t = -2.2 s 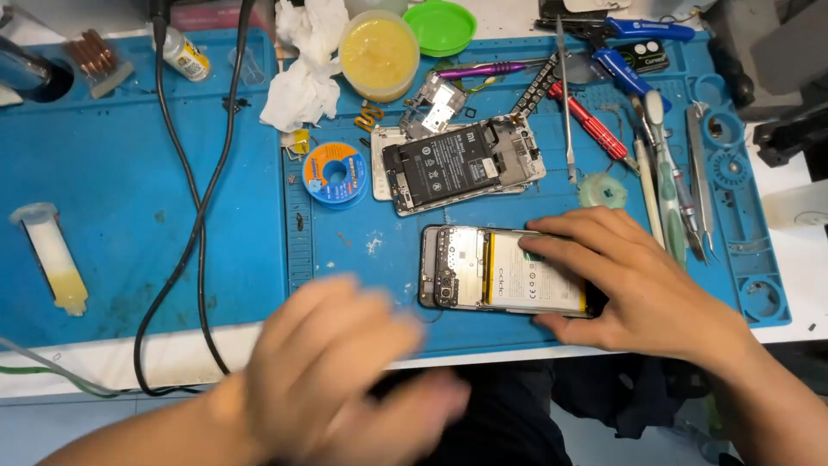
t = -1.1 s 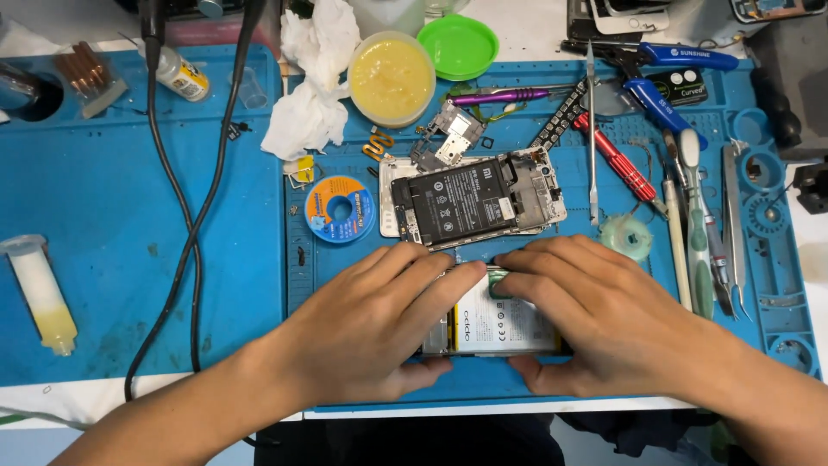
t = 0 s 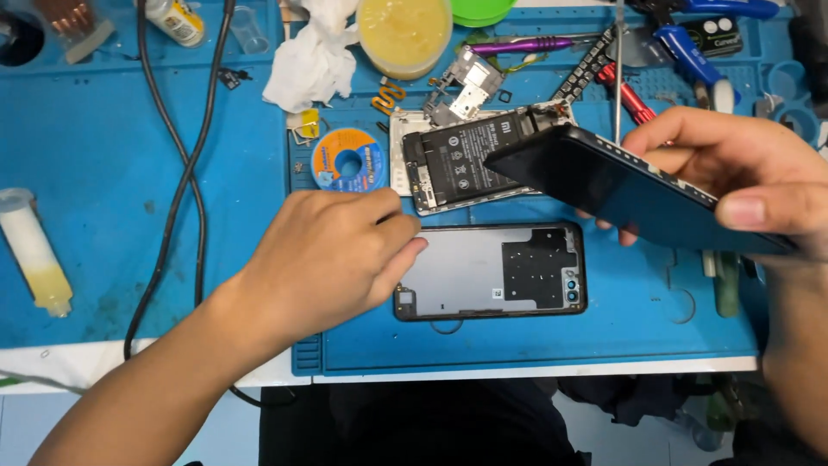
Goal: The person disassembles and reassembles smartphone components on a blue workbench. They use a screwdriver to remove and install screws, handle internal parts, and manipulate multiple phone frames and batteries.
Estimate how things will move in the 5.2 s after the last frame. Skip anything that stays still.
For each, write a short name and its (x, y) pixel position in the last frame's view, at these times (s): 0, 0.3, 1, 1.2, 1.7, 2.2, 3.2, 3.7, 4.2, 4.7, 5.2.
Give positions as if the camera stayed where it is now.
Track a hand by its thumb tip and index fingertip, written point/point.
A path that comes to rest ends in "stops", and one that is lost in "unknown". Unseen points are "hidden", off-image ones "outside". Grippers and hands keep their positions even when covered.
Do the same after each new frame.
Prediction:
Oppo phone body with white and yellow battery: (634, 192) (628, 182) (581, 382) (533, 377) (511, 324) (514, 306) stops
black phone back cover with grey lining: (489, 272) (491, 273) (443, 264) (440, 262) (440, 235) (442, 234) (453, 233) (460, 231) (460, 231) (484, 227) (451, 235)
grey precision screwdriver: (751, 215) (751, 215) (751, 215) (751, 215) (751, 215) (782, 190) outside outside (825, 159) (806, 167) (825, 185)
left hand: (419, 242)/(392, 243) (406, 236)/(393, 239) (360, 232)/(338, 237) (323, 236)/(335, 242) (328, 216)/(340, 233) (332, 209)/(343, 228) (395, 224)/(386, 202) (410, 221)/(400, 199) (406, 226)/(397, 201) (445, 235)/(438, 218) (732, 208)/(738, 213)
right hand: (718, 209)/(616, 170) (720, 205)/(619, 163) (633, 431)/(589, 336) (551, 428)/(545, 355) (542, 366)/(550, 314) (730, 218)/(725, 216) outside (790, 214)/(821, 176) (766, 218)/(769, 181) (759, 235)/(757, 207) (762, 247)/(759, 201)

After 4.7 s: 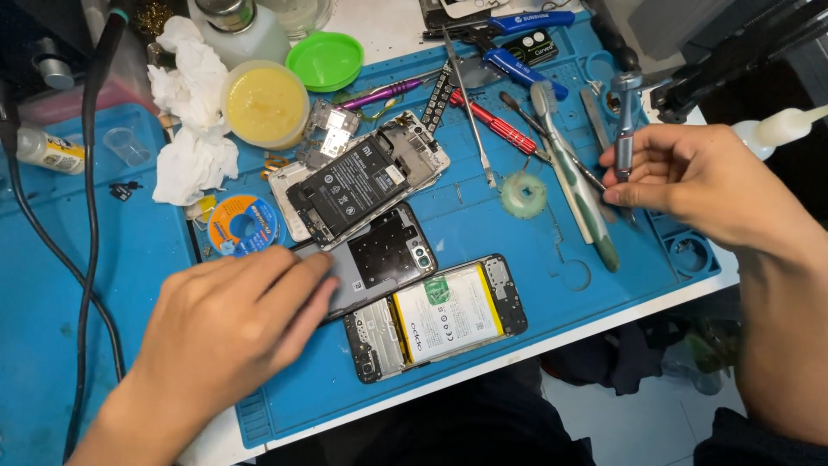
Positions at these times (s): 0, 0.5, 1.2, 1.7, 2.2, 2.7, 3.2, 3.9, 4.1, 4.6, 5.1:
black phone back cover with grey lining: (356, 265) (323, 278) stops
grey precision screwdriver: (625, 136) (645, 146) (776, 188) (696, 191) (499, 71) (482, 83) (482, 85) (492, 80) stops
tub of yellow flux paste: (265, 104) (265, 104) (265, 104) (265, 104) (265, 104) (265, 104) (260, 109) (333, 29) (344, 26) (369, 19) (372, 10)
green plastic lid: (325, 61) (325, 61) (325, 61) (325, 61) (325, 61) (325, 61) (325, 61) (352, 54) (360, 52) (378, 48) (379, 48)
green and white toothbrush: (574, 177) (598, 237) (598, 209) (577, 212) stops
left hand: (330, 281)/(321, 268) (588, 183)/(594, 186) (638, 146)/(645, 148) (581, 139)/(604, 132) (365, 258)/(330, 165) (345, 237)/(321, 156) (268, 157)/(218, 60) (358, 80)/outside (356, 60)/outside (360, 74)/outside (355, 126)/(317, 57)
right hand: (612, 200)/(603, 177) (620, 208)/(606, 172) (696, 231)/(714, 199) (664, 270)/(675, 167) (481, 150)/(458, 62) (474, 147)/(451, 73) (475, 150)/(451, 82) (481, 146)/(458, 75) (488, 147)/(462, 74) (485, 152)/(459, 77) (488, 147)/(466, 71)

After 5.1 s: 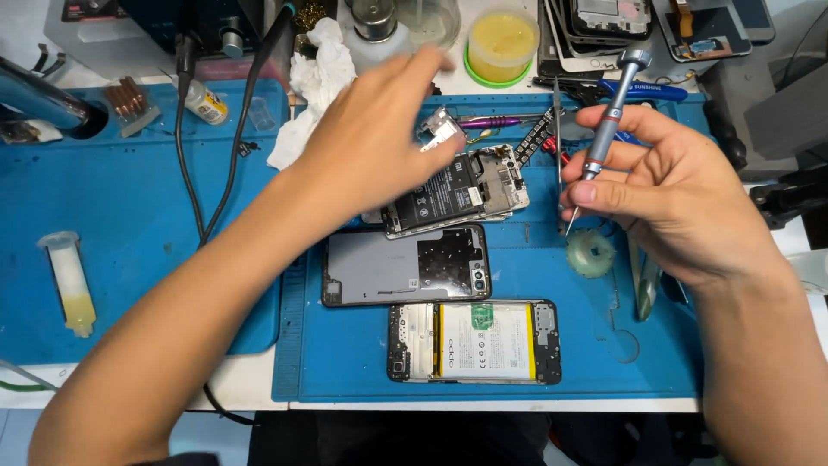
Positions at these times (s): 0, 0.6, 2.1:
Xiaomi phone frame with black battery: (453, 190) (443, 185) (422, 164)
left hand: (460, 143)/(447, 76) (402, 240)/(413, 142) (303, 178)/(323, 108)

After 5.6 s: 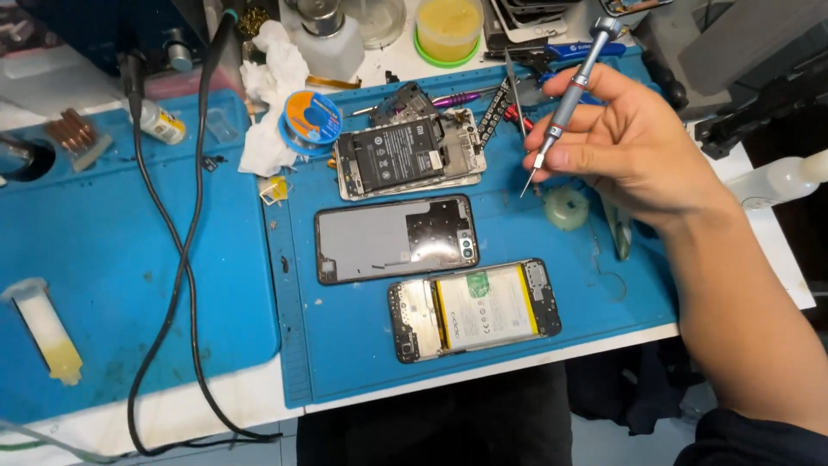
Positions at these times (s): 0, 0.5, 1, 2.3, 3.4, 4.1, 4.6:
Oppo phone body with white and yellow battery: (474, 309) (474, 309) (474, 309) (474, 309) (474, 309) (474, 309) (486, 322)
grey precision screwdriver: (567, 106) (577, 95) (604, 83) (623, 71) (558, 160) (551, 174) (559, 147)
right hand: (551, 161)/(547, 94) (554, 149)/(558, 71) (573, 133)/(593, 58) (558, 98)/(632, 60) (534, 191)/(536, 150) (532, 197)/(523, 163) (543, 164)/(532, 131)

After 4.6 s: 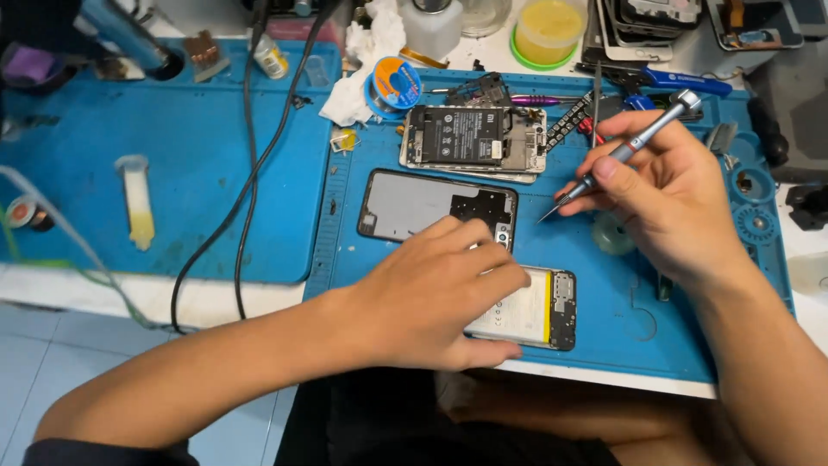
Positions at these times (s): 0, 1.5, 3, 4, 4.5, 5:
Oppo phone body with white and yellow battery: (498, 306) (461, 292) (479, 289) stops
black phone back cover with grey lining: (437, 210) (437, 210) (424, 200) (427, 196) (420, 187) (417, 181)
grey precision screwdriver: (621, 153) (621, 143) (538, 136) (544, 136) (528, 168) (530, 178)
left hand: (514, 363)/(508, 291) (471, 332)/(480, 267) (383, 245)/(380, 229) (423, 226)/(413, 199) (450, 239)/(448, 218) (445, 221)/(441, 214)
right hand: (600, 166)/(598, 133) (588, 164)/(595, 124) (519, 170)/(539, 86) (519, 164)/(573, 102) (507, 188)/(576, 133) (515, 186)/(585, 130)

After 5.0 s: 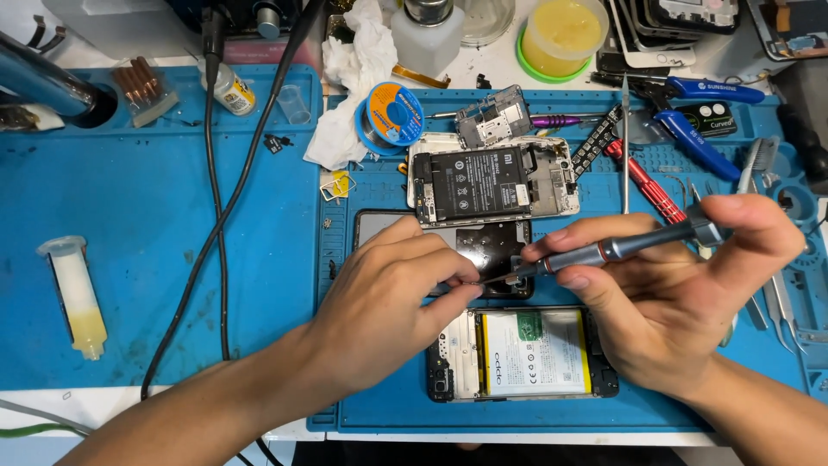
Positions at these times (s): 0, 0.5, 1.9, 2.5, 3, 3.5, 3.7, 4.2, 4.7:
grey precision screwdriver: (598, 252) (596, 263) (628, 272) (622, 285) (566, 289) (485, 314) (462, 334) (469, 349) (473, 370)
left hand: (479, 291)/(474, 283) (488, 292)/(472, 286) (496, 295)/(479, 290) (497, 296)/(477, 290) (487, 297)/(479, 289) (423, 284)/(412, 290) (418, 307)/(405, 321) (421, 313)/(419, 329) (421, 318)/(412, 330)
right hand: (574, 259)/(675, 200) (574, 262)/(636, 222) (587, 285)/(754, 264) (563, 308)/(665, 257) (536, 316)/(664, 267) (494, 343)/(528, 293) (479, 358)/(488, 317) (481, 373)/(491, 349) (499, 413)/(499, 410)

